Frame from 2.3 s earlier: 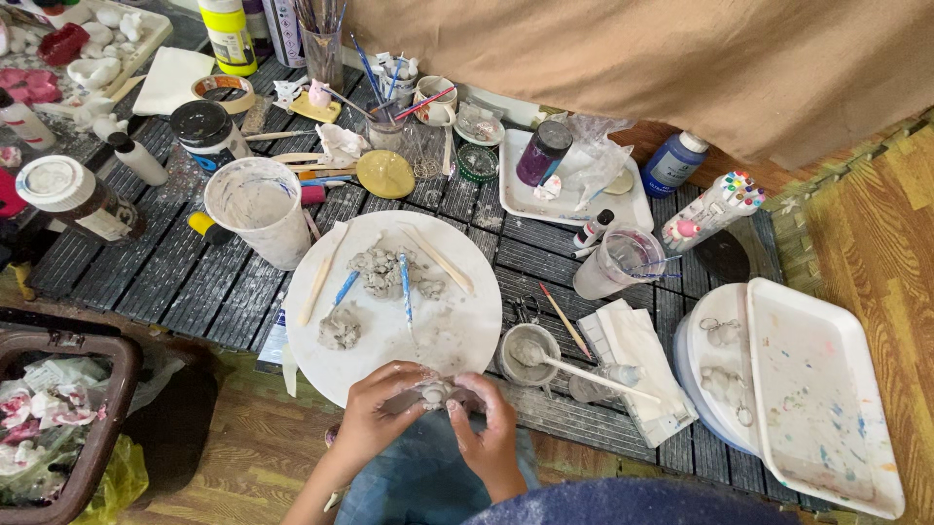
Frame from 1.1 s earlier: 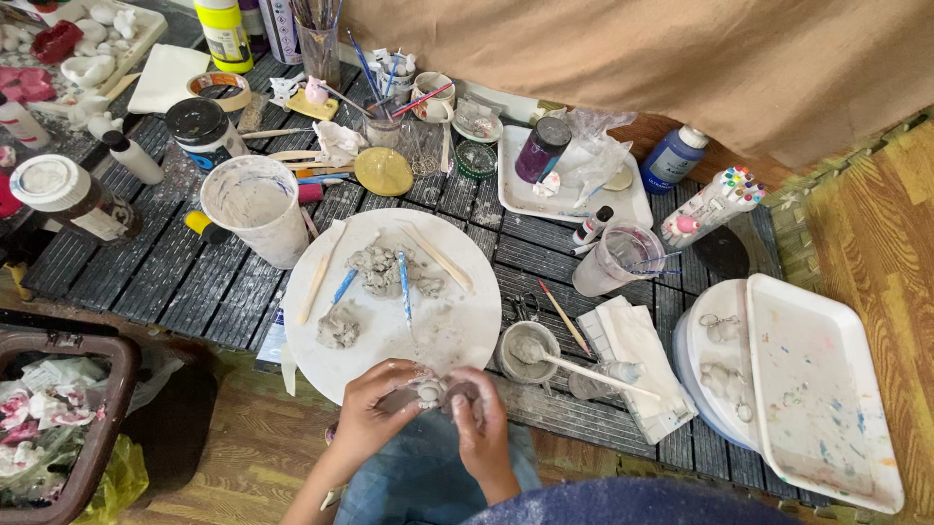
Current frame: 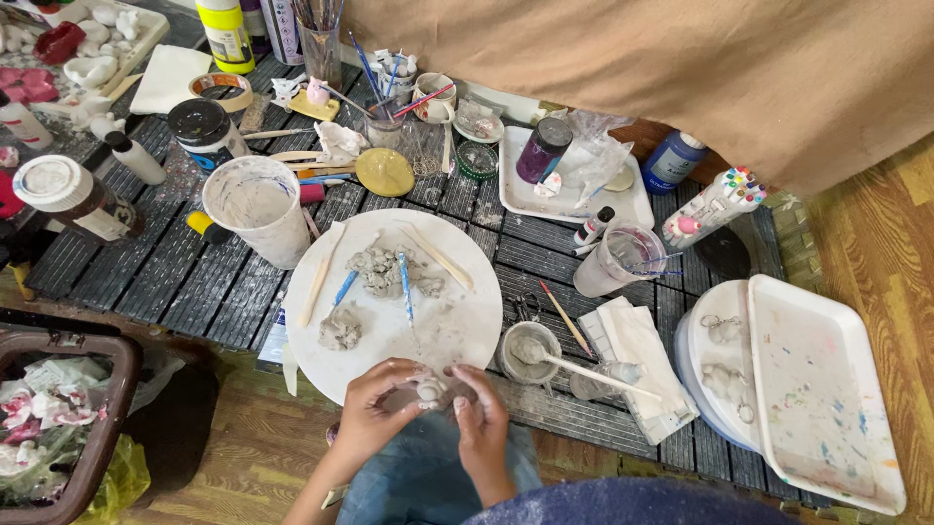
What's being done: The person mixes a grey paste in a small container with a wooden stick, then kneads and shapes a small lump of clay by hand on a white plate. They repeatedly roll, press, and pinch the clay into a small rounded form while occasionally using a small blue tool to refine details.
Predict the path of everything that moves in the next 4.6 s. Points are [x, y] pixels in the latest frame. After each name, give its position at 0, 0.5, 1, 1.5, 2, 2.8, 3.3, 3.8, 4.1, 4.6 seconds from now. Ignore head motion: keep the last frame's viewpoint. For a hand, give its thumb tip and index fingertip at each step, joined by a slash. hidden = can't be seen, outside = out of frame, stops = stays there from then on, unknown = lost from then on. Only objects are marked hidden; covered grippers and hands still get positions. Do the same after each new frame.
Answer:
small rounded grey clay figure: [429, 391] [432, 392] [426, 385] [436, 389] [441, 391] [440, 398] [445, 402] [476, 355] [460, 347] [459, 325]
small rough grey clay lump: [340, 328] [340, 328] [340, 328] [340, 328] [340, 328] [340, 328] [340, 328] [340, 328] [328, 345] [332, 353]
left hand: [422, 404]/[423, 374] [425, 407]/[428, 372] [419, 399]/[419, 368] [427, 403]/[417, 357] [429, 412]/[433, 370] [427, 406]/[439, 387] [435, 417]/[437, 391] [363, 370]/[353, 341] [343, 367]/[330, 327] [349, 372]/[338, 333]
right hand: [457, 396]/[456, 370] [465, 390]/[459, 375] [443, 400]/[444, 371] [448, 396]/[447, 376] [453, 400]/[456, 383] [459, 404]/[458, 389] [461, 401]/[453, 385] [474, 365]/[476, 339] [454, 353]/[457, 330] [377, 366]/[369, 340]

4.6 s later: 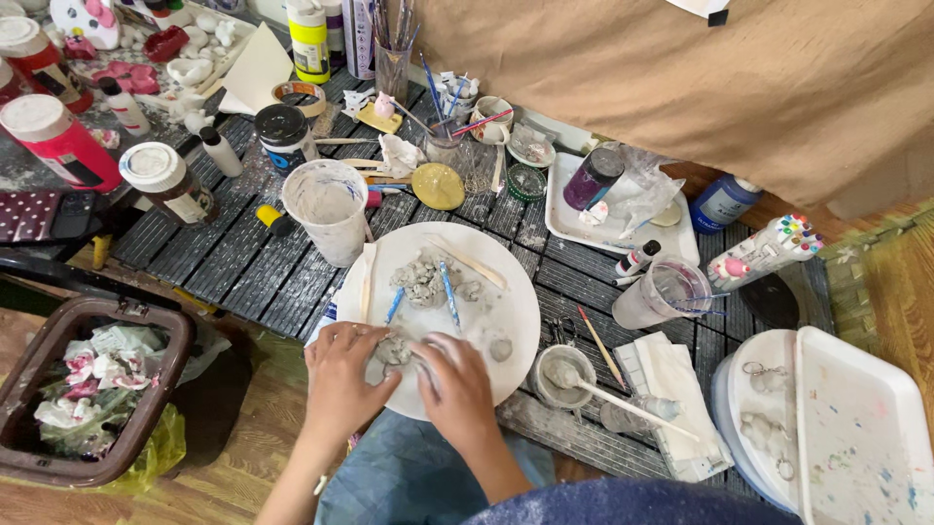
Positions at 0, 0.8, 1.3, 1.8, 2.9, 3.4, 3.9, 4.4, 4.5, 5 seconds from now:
small rough grey clay lump: [393, 350] [388, 354] [385, 359] [403, 357] [449, 361] stops
tiny pinch of grey clay: hidden hidden hidden hidden [387, 369] [457, 403] [464, 415] [408, 384] [407, 382] [415, 389]
left hand: [393, 373]/[387, 334] [383, 373]/[382, 338] [386, 367]/[384, 353] [394, 370]/[395, 354] [393, 381]/[390, 351] [450, 404]/[446, 387] [468, 433]/[461, 413] [408, 386]/[418, 380] [406, 386]/[415, 379] [419, 396]/[423, 387]
right hand: [420, 370]/[416, 344] [406, 367]/[406, 341] [405, 361]/[409, 349] [433, 352]/[431, 339] [438, 362]/[430, 338] [471, 406]/[464, 378] [473, 428]/[477, 413] [502, 397]/[493, 375] stops

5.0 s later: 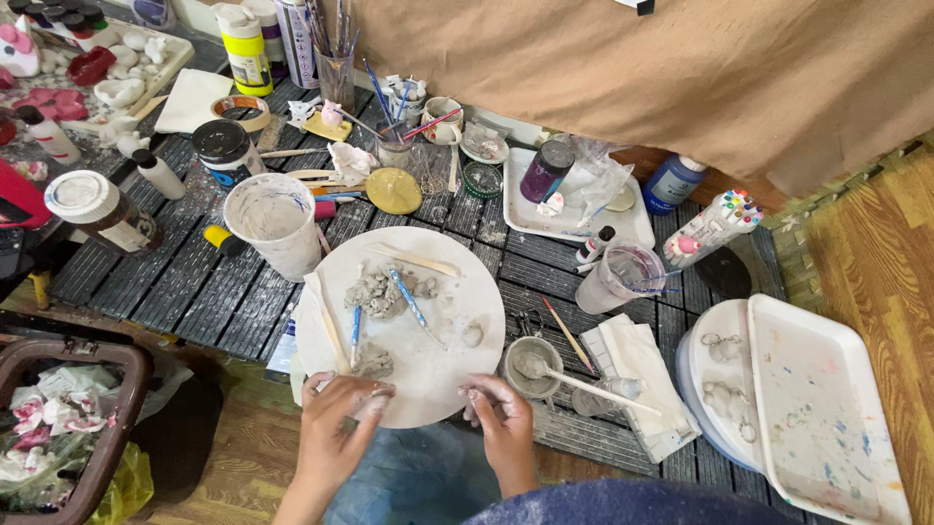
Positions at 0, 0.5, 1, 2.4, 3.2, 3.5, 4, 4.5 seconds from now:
tiny pinch of grey clay: [379, 397] [435, 406] [425, 412] hidden [451, 417] [450, 412] [451, 418] [454, 419]
left hand: [384, 403]/[388, 394] [425, 426]/[428, 407] [414, 429]/[410, 415] [373, 402]/[371, 363] [443, 430]/[426, 389] [438, 423]/[417, 377] [446, 430]/[427, 390] [445, 437]/[431, 396]
right hand: [474, 392]/[468, 377] [447, 405]/[446, 381] [437, 413]/[442, 398] [457, 398]/[459, 387] [461, 404]/[463, 399] [460, 405]/[451, 398] [457, 413]/[456, 410] [455, 420]/[464, 416]

